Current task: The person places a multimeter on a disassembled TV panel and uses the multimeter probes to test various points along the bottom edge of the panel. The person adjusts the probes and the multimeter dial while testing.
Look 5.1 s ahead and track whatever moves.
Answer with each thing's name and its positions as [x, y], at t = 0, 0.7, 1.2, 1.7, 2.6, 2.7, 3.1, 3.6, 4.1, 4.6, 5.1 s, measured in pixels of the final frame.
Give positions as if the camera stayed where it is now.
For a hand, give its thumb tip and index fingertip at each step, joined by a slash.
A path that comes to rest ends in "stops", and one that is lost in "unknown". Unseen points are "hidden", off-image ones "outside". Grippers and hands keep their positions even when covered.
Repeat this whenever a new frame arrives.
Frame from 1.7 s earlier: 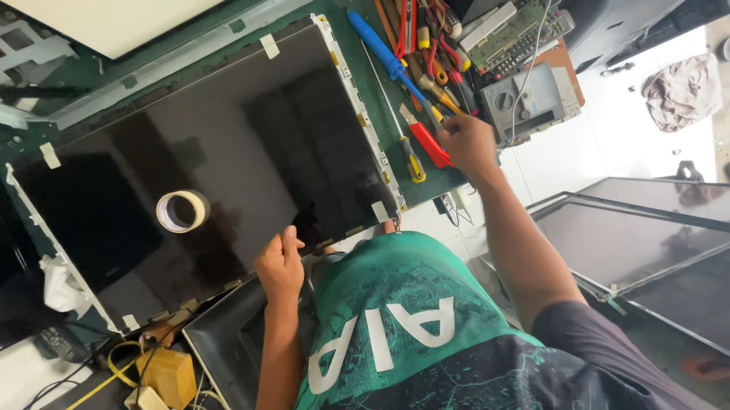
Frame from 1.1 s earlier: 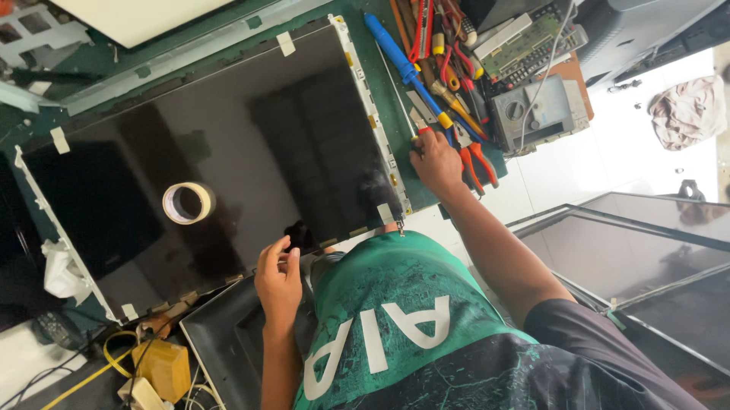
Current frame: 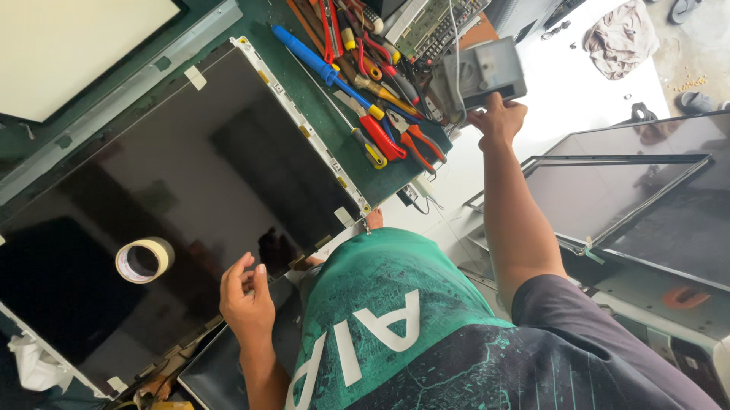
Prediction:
grey analog multimeter: [484, 75] [663, 43] [578, 101] [486, 163] [118, 302] [123, 302] [196, 235] [208, 229] [213, 218] [211, 238] [211, 238]
red test probe: hidden hidden hidden hidden hidden hidden hidden [407, 283] [385, 282] [342, 323] [349, 341]
left hand: [260, 267]/[249, 256] [283, 244]/[275, 228] [351, 203]/[361, 195] [449, 206]/[469, 176] [110, 328]/[112, 305] [110, 330]/[116, 302] [182, 248]/[180, 231] [233, 248]/[149, 228] [228, 229]/[169, 220] [313, 331]/[317, 323] [339, 335]/[344, 326]
right hand: [495, 97]/[503, 106] [667, 64]/[663, 75] unknown

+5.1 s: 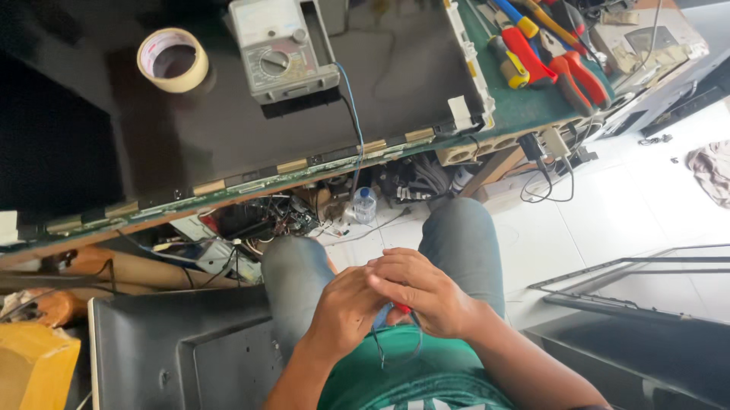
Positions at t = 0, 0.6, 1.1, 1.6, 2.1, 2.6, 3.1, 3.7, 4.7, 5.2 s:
red test probe: [401, 307] [294, 276] [332, 274] [324, 264] [302, 272] [294, 268] [285, 264] stops
black test probe: hidden [453, 245] [386, 272] [373, 262] [364, 265] [358, 258] [350, 255] stops
left hand: [385, 294]/[396, 285] [310, 263]/[305, 247] [346, 265]/[349, 249] [349, 243]/[347, 240] [331, 245]/[328, 246] [325, 242]/[321, 241] [317, 239]/[312, 238] [317, 238]/[312, 236] [316, 240]/[310, 237] [315, 232]/[310, 232]
right hand: [392, 318]/[371, 282] [447, 241]/[437, 227] [373, 272]/[371, 261] [354, 261]/[350, 252] [362, 259]/[358, 234] [321, 50]/[324, 50] [306, 51]/[316, 52] [304, 51]/[320, 56] [304, 52]/[320, 55] [337, 241]/[315, 230]

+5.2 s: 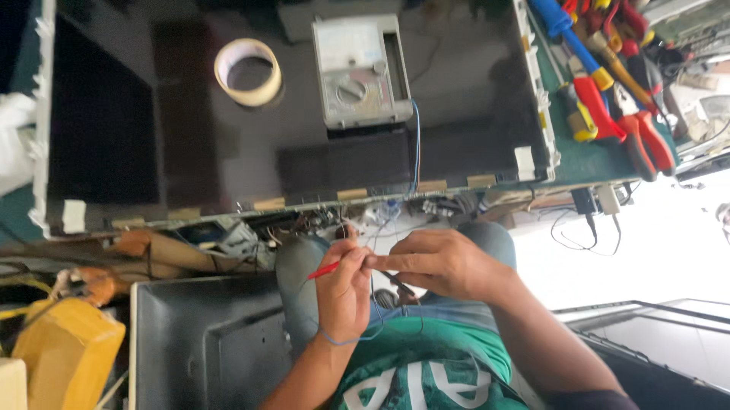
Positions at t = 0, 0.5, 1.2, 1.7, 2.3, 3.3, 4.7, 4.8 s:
red test probe: [326, 270] [380, 311] hidden hidden hidden hidden hidden hidden
black test probe: [396, 282] [431, 320] hidden hidden hidden hidden hidden hidden
black TV panel: [294, 80] [294, 80] [317, 79] [311, 92] [311, 85] [296, 74] stops
left hand: [360, 248]/[355, 247] [347, 303]/[366, 276] [45, 45]/[69, 98] [39, 41]/[55, 92] [15, 14]/[35, 66] [63, 51]/[80, 71] [408, 274]/[422, 259] [423, 247]/[429, 235]
right hand: [392, 271]/[374, 259] [464, 300]/[446, 294] [552, 19]/[532, 51] [538, 11]/[522, 28] outside/[515, 33] [589, 40]/[594, 30] [605, 287]/[590, 312] [623, 277]/[625, 298]

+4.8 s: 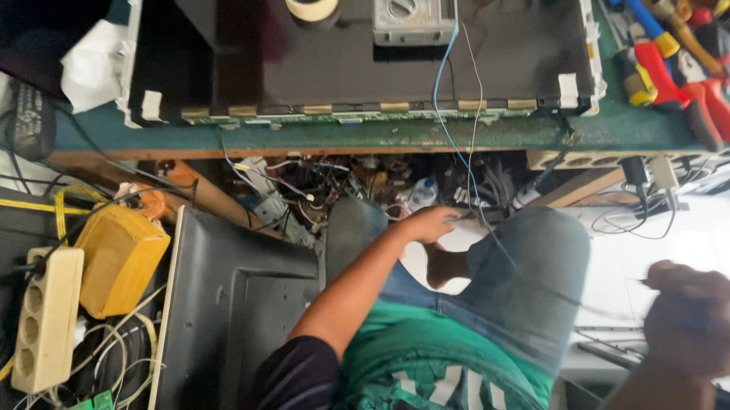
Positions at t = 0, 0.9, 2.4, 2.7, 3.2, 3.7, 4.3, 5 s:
red test probe: hidden [513, 206] [476, 145] [474, 145] [480, 148] [478, 147] [479, 153] [478, 146]
black test probe: hidden [537, 270] [519, 161] [504, 158] [512, 170] [510, 171] [516, 165] [524, 159]
left hand: [452, 226]/[460, 216] [387, 203]/[390, 200] [493, 138]/[492, 131] [495, 140]/[495, 130] [499, 139]/[496, 133] [494, 139]/[493, 133] [491, 152]/[496, 137] [497, 137]/[495, 132]
right hand: [668, 273]/[668, 294] [500, 263]/[494, 229] [514, 153]/[520, 150] [496, 154]/[506, 149] [503, 163]/[508, 158] [505, 166]/[510, 162] [501, 165]/[509, 161] [518, 147]/[524, 147]

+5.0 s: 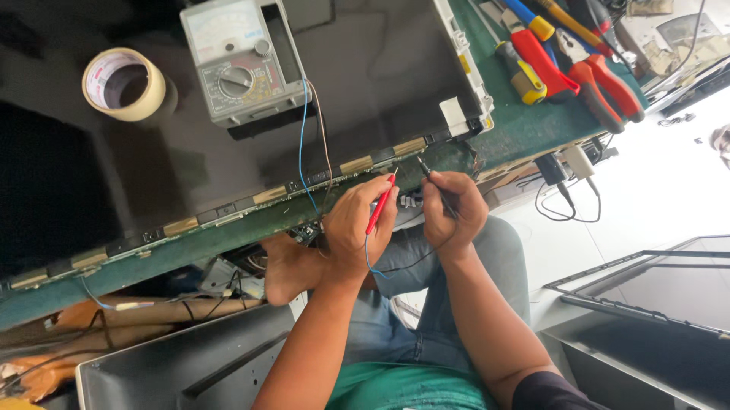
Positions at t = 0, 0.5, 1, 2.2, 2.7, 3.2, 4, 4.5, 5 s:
black test probe: [438, 189] [424, 196] stops
right hand: [427, 180]/[435, 176] [411, 188]/[417, 184] [409, 185]/[412, 178] [411, 185]/[414, 177] stops

